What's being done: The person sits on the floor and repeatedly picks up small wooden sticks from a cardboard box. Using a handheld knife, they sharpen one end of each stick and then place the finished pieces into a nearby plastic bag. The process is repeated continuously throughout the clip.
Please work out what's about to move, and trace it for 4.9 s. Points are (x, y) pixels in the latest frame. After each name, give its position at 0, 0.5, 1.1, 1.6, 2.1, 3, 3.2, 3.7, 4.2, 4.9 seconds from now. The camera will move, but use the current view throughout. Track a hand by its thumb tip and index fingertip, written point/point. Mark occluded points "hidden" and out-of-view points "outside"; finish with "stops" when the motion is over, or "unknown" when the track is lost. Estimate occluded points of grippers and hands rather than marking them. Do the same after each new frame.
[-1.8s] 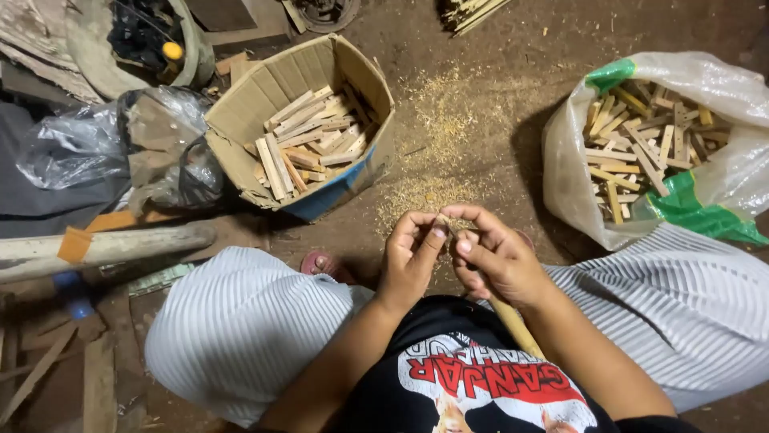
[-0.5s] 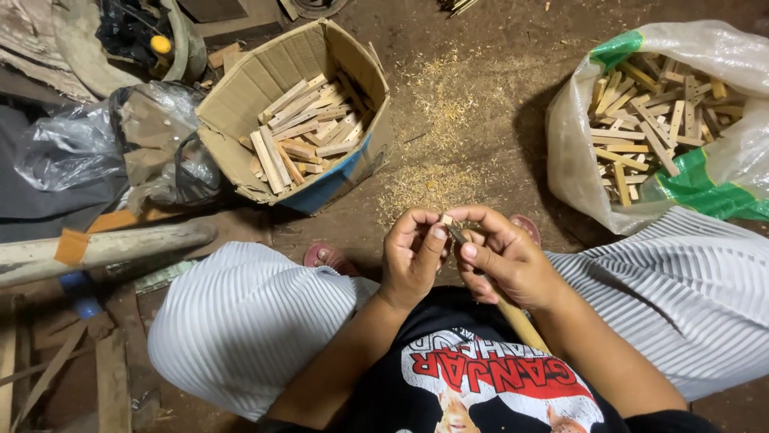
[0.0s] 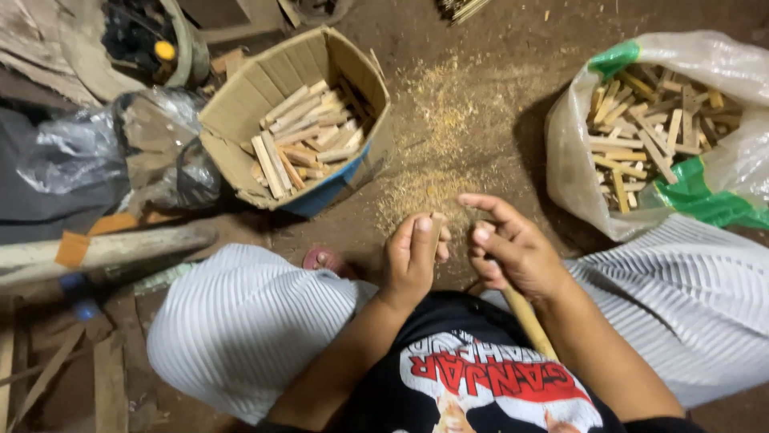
knife with long wooden handle: (514, 298) (502, 301) (496, 300) (523, 297) (513, 301) (511, 305) (510, 305) (530, 287) (512, 310) (517, 293)
flat wooden stick: (436, 229) (436, 236) (413, 240) (461, 240) (446, 230) (442, 224) (445, 227) (443, 232) stops
left hand: (423, 219)/(445, 220) (426, 222)/(443, 229) (363, 209)/(400, 228) (471, 250)/(472, 230) (456, 238)/(453, 217) (445, 223)/(447, 215) (450, 226)/(447, 219) (450, 233)/(448, 226) (443, 231)/(449, 231) (438, 230)/(460, 234)
right hand: (477, 233)/(464, 201) (463, 243)/(447, 218) (447, 247)/(437, 237) (471, 242)/(473, 206) (475, 238)/(468, 207) (470, 244)/(460, 208) (469, 245)/(458, 212) (500, 218)/(489, 193) (470, 248)/(457, 215) (485, 235)/(470, 208)

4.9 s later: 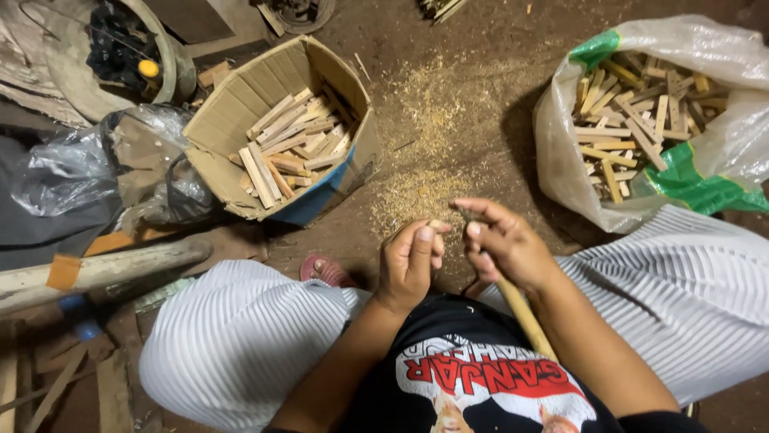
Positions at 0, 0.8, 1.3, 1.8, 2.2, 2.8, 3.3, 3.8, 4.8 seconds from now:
knife with long wooden handle: (507, 289) (518, 288) (710, 251) (715, 250) (706, 273) (485, 291) (482, 307) (498, 297) (488, 314)
flat wooden stick: (434, 232) (459, 222) (671, 130) (682, 109) stops
flat wooden stick: hidden hidden hidden hidden hidden (412, 246) (413, 234) (413, 229) (426, 234)
left hand: (424, 228)/(447, 231) (444, 218)/(451, 225) (313, 102)/(315, 91) (334, 150)/(330, 146) (327, 137)/(334, 136) (400, 223)/(378, 201) (418, 230)/(416, 219) (415, 230)/(415, 212) (417, 232)/(420, 224)
right hand: (473, 231)/(458, 205) (465, 233)/(465, 195) (738, 122)/outside (732, 125)/(765, 88) (724, 146)/(752, 107) (452, 233)/(434, 199) (434, 250)/(422, 216) (461, 231)/(447, 200) (446, 255)/(432, 220)

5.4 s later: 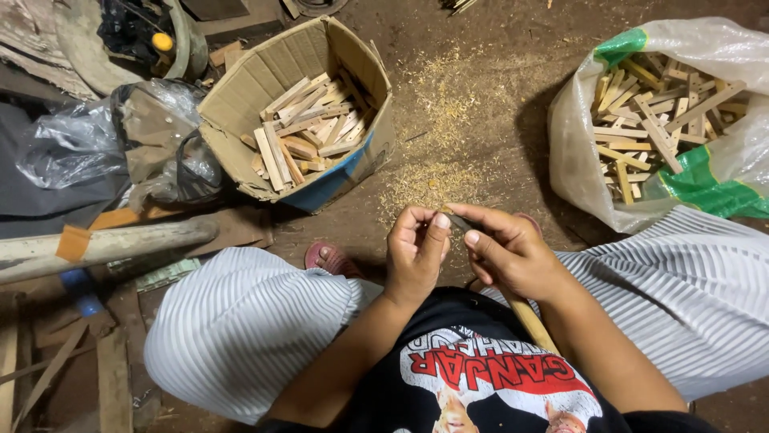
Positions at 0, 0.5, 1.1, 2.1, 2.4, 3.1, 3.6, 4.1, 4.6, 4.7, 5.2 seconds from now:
knife with long wooden handle: (515, 301) (512, 291) (516, 281) (530, 281) (513, 295) (517, 293) (513, 292) (513, 295) (530, 282) (521, 292) (531, 281)
flat wooden stick: (442, 221) (442, 225) (436, 233) (453, 238) (447, 220) (452, 218) (447, 225) (445, 218) (441, 229) (440, 222) (446, 227)
left hand: (438, 219)/(443, 222) (442, 229)/(444, 228) (420, 216)/(448, 245) (464, 240)/(458, 202) (451, 228)/(451, 206) (455, 215)/(461, 201) (453, 223)/(450, 219) (447, 215)/(447, 207) (443, 222)/(449, 218) (443, 213)/(449, 209) (447, 216)/(463, 218)
right hand: (471, 238)/(452, 212) (472, 229)/(454, 205) (484, 217)/(470, 193) (491, 210)/(483, 180) (470, 234)/(463, 201) (481, 233)/(470, 198) (473, 231)/(461, 205) (473, 237)/(461, 204) (496, 213)/(486, 184) (486, 230)/(474, 192) (500, 213)/(493, 182)

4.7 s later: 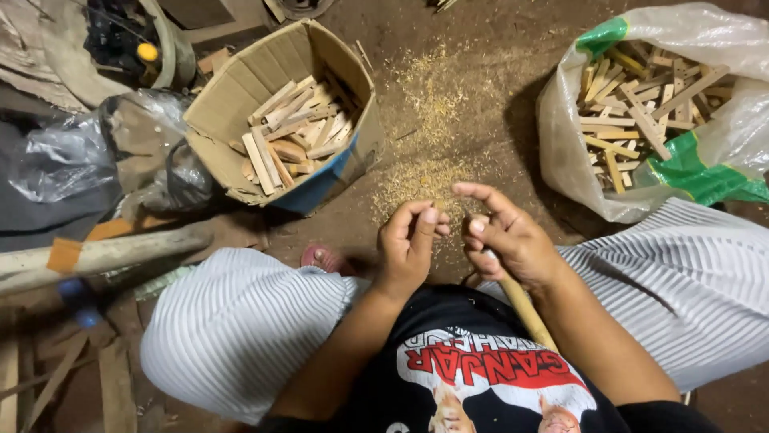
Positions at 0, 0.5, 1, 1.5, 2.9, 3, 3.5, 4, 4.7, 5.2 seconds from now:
knife with long wooden handle: (509, 286) (521, 274) (683, 282) (571, 275) (487, 291) (484, 291) (509, 273) (492, 289) (505, 282) (495, 292)
flat wooden stick: (434, 220) (440, 225) (605, 155) (617, 181) stops
flat wooden stick: hidden hidden hidden hidden (409, 221) (414, 217) (416, 221) (428, 217) stops
left hand: (429, 211)/(436, 207) (434, 213)/(450, 215) (344, 143)/(341, 126) (330, 116)/(321, 119) (417, 228)/(412, 205) (417, 225)/(412, 201) (423, 221)/(418, 203) (430, 219)/(427, 214) (424, 216)/(441, 208) (429, 218)/(431, 213)
right hand: (473, 226)/(460, 188) (487, 209)/(479, 178) (698, 157)/outside (509, 210)/(514, 161) (436, 234)/(424, 201) (433, 236)/(423, 203) (466, 210)/(453, 189) (450, 237)/(436, 205) (469, 223)/(458, 192) (452, 238)/(438, 207)

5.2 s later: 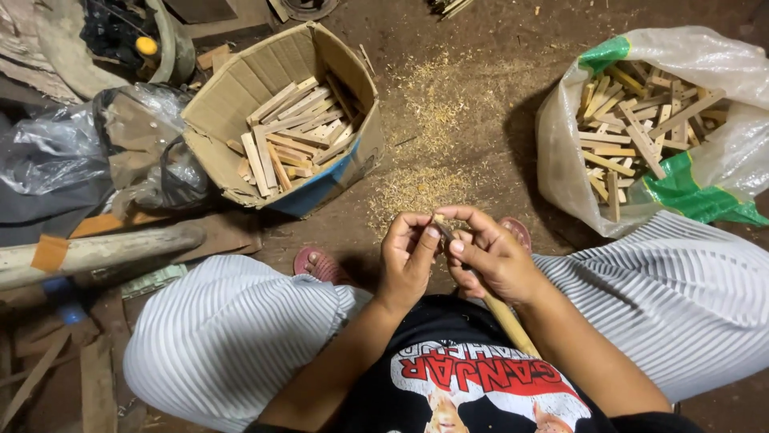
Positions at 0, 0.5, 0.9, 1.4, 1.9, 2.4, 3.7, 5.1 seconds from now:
knife with long wooden handle: (495, 304) (505, 310) (510, 296) (496, 306) (495, 310) (495, 308) (524, 294) (493, 302)
flat wooden stick: (435, 227) (435, 236) (444, 247) (434, 243) (431, 240) (430, 234) (461, 266) (437, 224)
left hand: (432, 226)/(434, 222) (435, 233)/(435, 228) (445, 242)/(445, 237) (421, 230)/(437, 233) (424, 227)/(438, 228) (424, 225)/(438, 228) (459, 276)/(464, 258) (438, 227)/(440, 223)
right hand: (454, 248)/(441, 217) (466, 248)/(451, 211) (474, 228)/(459, 208) (455, 247)/(443, 221) (454, 252)/(441, 221) (454, 252)/(441, 220) (475, 228)/(471, 200) (455, 248)/(445, 216)

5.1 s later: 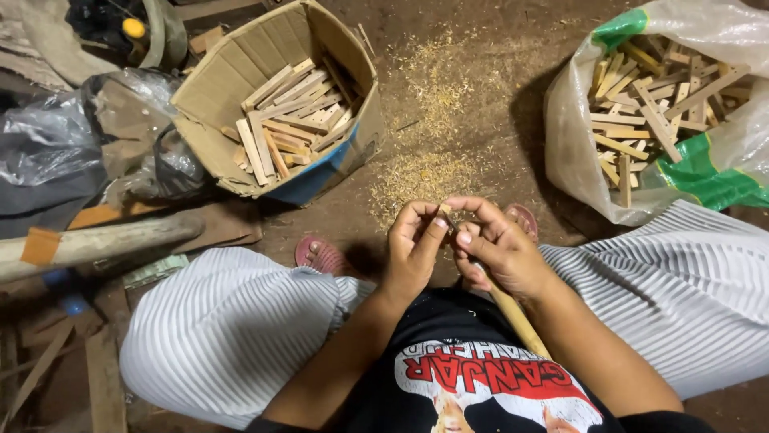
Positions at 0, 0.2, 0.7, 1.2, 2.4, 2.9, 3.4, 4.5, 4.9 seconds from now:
knife with long wooden handle: (500, 296) (501, 297) (516, 287) (500, 294) (549, 289) (619, 288) (566, 274) (501, 296) (511, 296)
flat wooden stick: (442, 218) (439, 219) (438, 220) (443, 221) (428, 243) (530, 175) (666, 84) stops
left hand: (442, 218)/(444, 213) (440, 220)/(444, 217) (426, 216)/(442, 212) (435, 216)/(450, 218) (413, 209)/(435, 212) (547, 127)/(542, 111) (303, 145)/(298, 134) (430, 220)/(431, 198) (445, 225)/(446, 209)
right hand: (461, 240)/(450, 206) (459, 240)/(445, 211) (481, 223)/(470, 191) (459, 241)/(447, 206) (524, 210)/(514, 181) (622, 205)/(603, 171) (547, 202)/(531, 173) (453, 231)/(441, 196) (463, 230)/(450, 197)

